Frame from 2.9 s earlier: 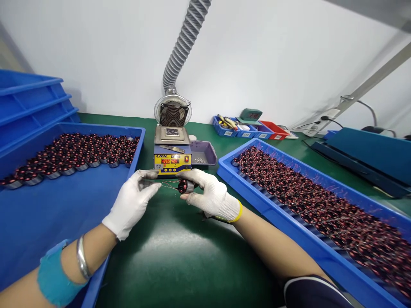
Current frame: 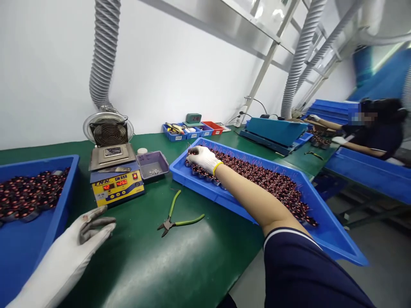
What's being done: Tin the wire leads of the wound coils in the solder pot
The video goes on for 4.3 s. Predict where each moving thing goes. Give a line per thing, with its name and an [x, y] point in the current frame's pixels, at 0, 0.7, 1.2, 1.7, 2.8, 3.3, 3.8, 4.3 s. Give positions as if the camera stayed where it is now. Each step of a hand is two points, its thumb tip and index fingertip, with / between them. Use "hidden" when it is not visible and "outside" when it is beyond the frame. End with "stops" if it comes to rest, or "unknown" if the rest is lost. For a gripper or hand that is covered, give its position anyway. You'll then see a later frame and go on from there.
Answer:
wound copper coil with wire leads: hidden hidden hidden hidden hidden hidden outside [111, 216]
left hand: [109, 219]/[105, 207] outside outside unknown
right hand: [187, 158]/[188, 152] [182, 165]/[191, 157] [108, 273]/[82, 273] [106, 272]/[88, 257] [104, 276]/[92, 256] [103, 278]/[90, 256] [101, 275]/[90, 251] [110, 228]/[108, 210]

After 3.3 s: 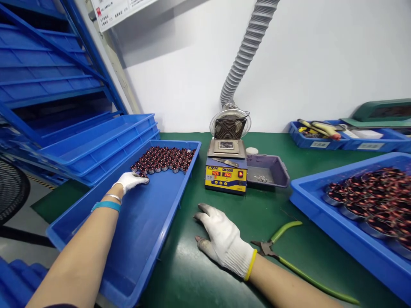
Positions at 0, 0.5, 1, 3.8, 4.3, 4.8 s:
wound copper coil with wire leads: hidden [148, 171] [218, 199] hidden hidden [254, 127]
left hand: [147, 175]/[144, 176] [164, 167]/[159, 170] [230, 202]/[218, 200] [221, 186]/[215, 195] stops
right hand: [199, 237]/[196, 216] [199, 235]/[197, 212] [215, 208]/[216, 193] unknown

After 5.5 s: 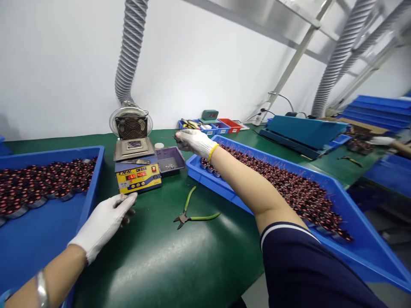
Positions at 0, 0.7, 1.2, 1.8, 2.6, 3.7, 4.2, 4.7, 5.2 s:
wound copper coil with wire leads: [183, 143] [206, 157] hidden hidden hidden hidden hidden hidden hidden
wound copper coil with wire leads: outside outside outside [57, 194] [157, 153] [125, 130] [126, 129] [151, 134] [177, 141]
left hand: [139, 192]/[136, 202] [116, 184]/[113, 188] outside [82, 192]/[73, 183] [162, 232]/[151, 208] [162, 231]/[160, 224] stops

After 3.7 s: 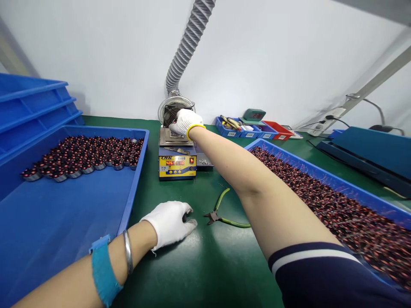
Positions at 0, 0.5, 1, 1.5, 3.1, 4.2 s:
wound copper coil with wire leads: [172, 118] [174, 116] [196, 125] [223, 136] hidden hidden
wound copper coil with wire leads: [60, 176] [60, 176] [60, 176] [60, 176] [38, 179] [203, 170]
left hand: [195, 222]/[192, 214] [194, 220]/[192, 214] [194, 220]/[192, 213] [195, 219]/[191, 212] [64, 171]/[57, 171] [199, 188]/[184, 184]

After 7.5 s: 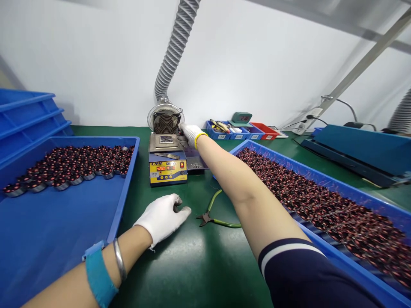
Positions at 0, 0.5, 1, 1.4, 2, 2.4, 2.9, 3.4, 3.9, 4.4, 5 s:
wound copper coil with wire leads: hidden hidden [197, 145] [216, 184] [200, 210] [198, 202] [207, 185] [255, 176] hidden hidden hidden
wound copper coil with wire leads: [62, 185] [62, 185] [62, 185] [62, 185] [62, 185] [62, 185] [62, 185] hidden hidden hidden [50, 178]
left hand: [188, 207]/[182, 205] [189, 206]/[182, 206] [189, 208]/[182, 206] [189, 208]/[181, 206] [192, 201]/[186, 209] [166, 177]/[162, 182] [173, 180]/[172, 188] [178, 189]/[174, 192] [163, 171]/[160, 176] [54, 178]/[41, 178] [81, 166]/[69, 172]

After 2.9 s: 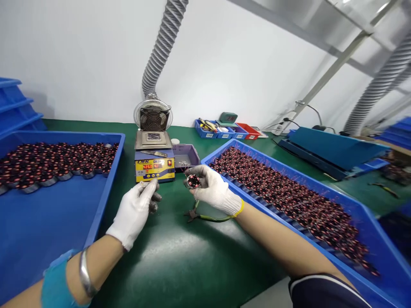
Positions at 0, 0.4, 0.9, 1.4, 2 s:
wound copper coil with wire leads: [193, 181] [238, 172] hidden hidden hidden
wound copper coil with wire leads: [29, 186] hidden hidden hidden [9, 179]
left hand: [158, 177]/[158, 186] [164, 186]/[161, 190] [148, 168]/[146, 173] [17, 179]/outside [52, 164]/[37, 172]
right hand: [191, 188]/[188, 170] [230, 177]/[232, 170] [227, 170]/[233, 164] [151, 293]/[132, 283] [142, 270]/[131, 247]

